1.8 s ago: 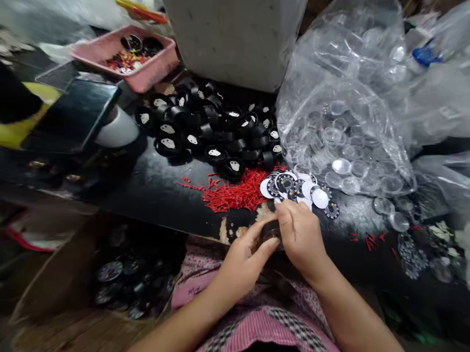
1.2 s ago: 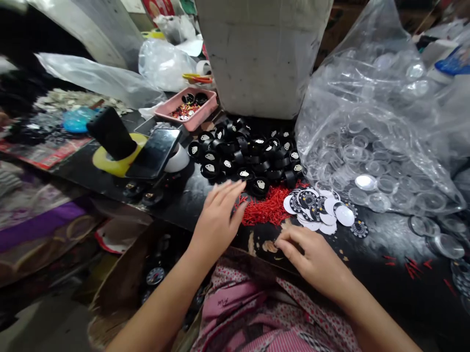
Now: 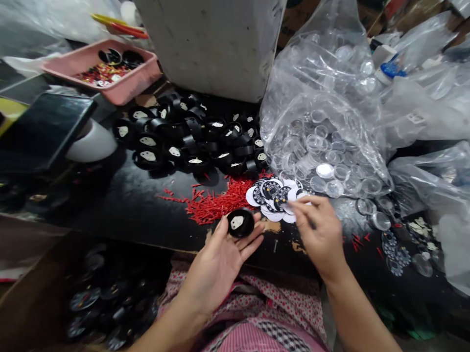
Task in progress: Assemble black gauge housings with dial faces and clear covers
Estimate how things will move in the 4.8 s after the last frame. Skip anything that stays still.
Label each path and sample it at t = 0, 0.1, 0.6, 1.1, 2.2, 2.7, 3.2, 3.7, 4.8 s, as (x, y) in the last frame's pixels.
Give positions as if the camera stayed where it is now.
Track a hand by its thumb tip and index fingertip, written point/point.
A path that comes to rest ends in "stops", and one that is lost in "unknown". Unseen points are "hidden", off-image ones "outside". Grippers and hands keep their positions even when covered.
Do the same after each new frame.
black gauge housing: (239, 223) (240, 218) (252, 221) (254, 235) (234, 229) (241, 219) (243, 224) (244, 224) hidden
printed dial face: (291, 204) (263, 215) (256, 225) (255, 235) (234, 230) (243, 217) (245, 222) (246, 222) hidden
left hand: (227, 213)/(249, 212) (225, 210)/(248, 207) (244, 221)/(251, 206) (260, 239)/(260, 224) (227, 230)/(229, 217) (235, 223)/(235, 207) (244, 232)/(244, 220) (247, 231)/(248, 211) unknown
right hand: (296, 211)/(286, 203) (268, 227)/(260, 220) (265, 217)/(262, 216) (263, 232)/(260, 224) (251, 223)/(252, 229) (251, 228)/(249, 234) (252, 232)/(254, 241) (255, 228)/(251, 230) (313, 175)/(317, 176)

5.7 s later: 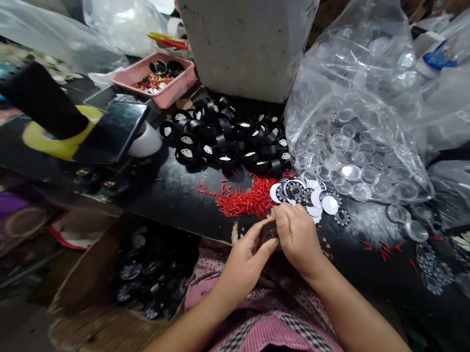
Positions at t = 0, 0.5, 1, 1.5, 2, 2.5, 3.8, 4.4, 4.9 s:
black gauge housing: (186, 154) (186, 154) (188, 168) (239, 216) (263, 227) (275, 224) (243, 224) (251, 224) (265, 219)
printed dial face: hidden hidden hidden (327, 200) (286, 216) (279, 228) (244, 223) (252, 223) (267, 217)
left hand: (278, 237)/(280, 216) (172, 248)/(170, 225) (196, 169)/(184, 159) (241, 212)/(242, 205) (250, 216)/(263, 208) (274, 228)/(278, 212) (245, 223)/(246, 215) (250, 223)/(255, 213) (268, 225)/(268, 212)
right hand: (275, 209)/(274, 228) (267, 219)/(269, 232) (295, 222)/(292, 226) (336, 207)/(329, 201) (290, 218)/(297, 219) (281, 220)/(281, 219) (271, 212)/(272, 215) (274, 225)/(277, 230) (275, 225)/(275, 233)

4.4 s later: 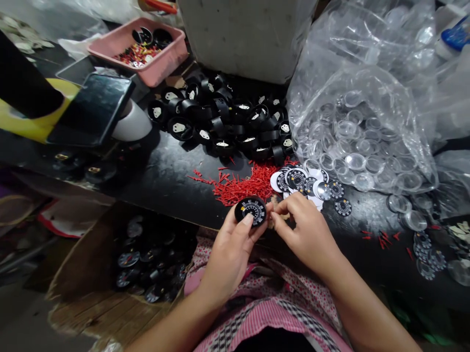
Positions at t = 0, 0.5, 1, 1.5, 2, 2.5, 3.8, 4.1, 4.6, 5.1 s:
black gauge housing: (250, 212) (265, 208) (265, 211) (264, 210) (276, 211) (272, 209) hidden hidden hidden hidden
printed dial face: (251, 211) (267, 206) (269, 211) (274, 211) (278, 211) (273, 209) hidden hidden hidden hidden
clear round cover: hidden hidden hidden hidden (343, 166) (341, 176) hidden hidden hidden hidden
black gauge housing: hidden hidden hidden hidden hidden hidden hidden (208, 143) (247, 203) (260, 214)
left hand: (250, 211)/(254, 202) (268, 214)/(268, 201) (266, 219)/(267, 206) (266, 212)/(266, 200) (266, 210)/(269, 198) (261, 205)/(273, 203) (183, 216)/(184, 198) (221, 143)/(212, 136) (248, 207)/(251, 194) (246, 201)/(262, 202)
right hand: (275, 213)/(277, 219) (275, 214)/(275, 221) (273, 220)/(282, 234) (277, 210)/(276, 215) (336, 169)/(336, 159) (338, 175)/(337, 164) (253, 222)/(253, 233) (272, 223)/(271, 233) (324, 194)/(327, 185) (341, 184)/(340, 189)

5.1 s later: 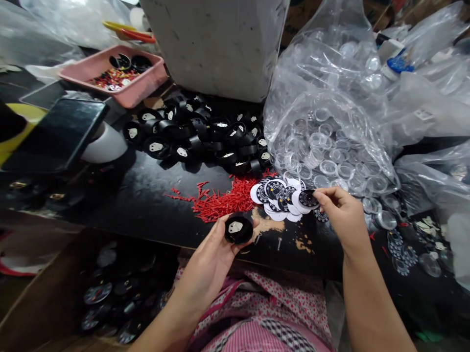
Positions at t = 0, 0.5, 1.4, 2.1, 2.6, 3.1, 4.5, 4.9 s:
black gauge housing: (238, 229) (250, 221) (255, 222) (209, 232) (174, 234) (191, 247) (243, 229) (244, 224)
printed dial face: (308, 198) (274, 211) (260, 222) (210, 231) (175, 233) (191, 246) hidden (246, 222)
red gauge needle: hidden hidden hidden hidden (222, 237) hidden hidden (245, 225)
left hand: (223, 218)/(240, 217) (236, 215)/(251, 210) (256, 230)/(258, 213) (210, 231)/(212, 224) (176, 234)/(181, 223) (193, 247)/(198, 235) (246, 238)/(244, 225) (246, 230)/(246, 209)
right hand: (315, 193)/(316, 197) (279, 205)/(279, 212) (262, 218)/(267, 215) (246, 215)/(249, 218) (241, 230)/(241, 234) (223, 235)/(226, 242) (254, 235)/(257, 251) (256, 229)/(251, 228)

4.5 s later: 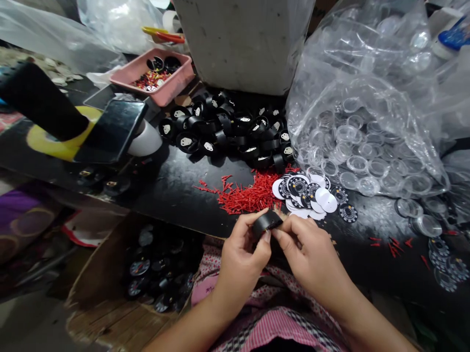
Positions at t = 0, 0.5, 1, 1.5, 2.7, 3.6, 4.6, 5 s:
black gauge housing: (267, 222) (267, 217) (274, 219) (276, 219) (281, 231) hidden hidden hidden
printed dial face: hidden (270, 215) (277, 220) (278, 220) hidden hidden hidden hidden
red gauge needle: hidden (269, 218) (277, 220) (278, 221) hidden hidden hidden hidden
clear round cover: hidden hidden hidden (321, 177) (282, 231) hidden hidden hidden
left hand: (269, 231)/(268, 218) (269, 224)/(269, 202) (272, 223)/(272, 206) (272, 219)/(274, 204) (285, 235)/(288, 217) (185, 96)/(181, 86) (200, 144)/(197, 129) (237, 173)/(238, 144)
right hand: (278, 229)/(281, 244) (280, 223)/(275, 222) (292, 208)/(290, 214) (314, 178)/(319, 167) (282, 202)/(285, 225) (301, 218)/(294, 197) (314, 221)/(305, 209) (306, 222)/(294, 216)

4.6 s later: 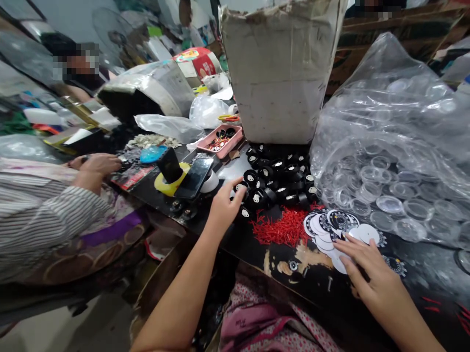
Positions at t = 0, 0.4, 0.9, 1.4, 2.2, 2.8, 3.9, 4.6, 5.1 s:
black gauge housing: hidden (263, 198) (311, 263) (305, 258) (306, 250) (315, 263) (291, 251) (304, 251) (300, 255)
printed dial face: hidden hidden hidden (368, 231) (328, 257) (316, 264) (291, 251) (306, 251) (306, 250)
left hand: (245, 187)/(243, 176) (269, 208)/(271, 186) (302, 255)/(308, 248) (294, 245)/(305, 247) (297, 247)/(305, 237) (318, 269)/(320, 250) (290, 249)/(290, 234) (306, 257)/(305, 248) (302, 263)/(302, 245)
right hand: (342, 261)/(332, 246) (330, 258)/(319, 251) (324, 260)/(326, 265) (366, 237)/(364, 225) (332, 252)/(324, 246) (322, 261)/(321, 255) (309, 255)/(311, 261) (314, 260)/(315, 271) (311, 262)/(309, 272)

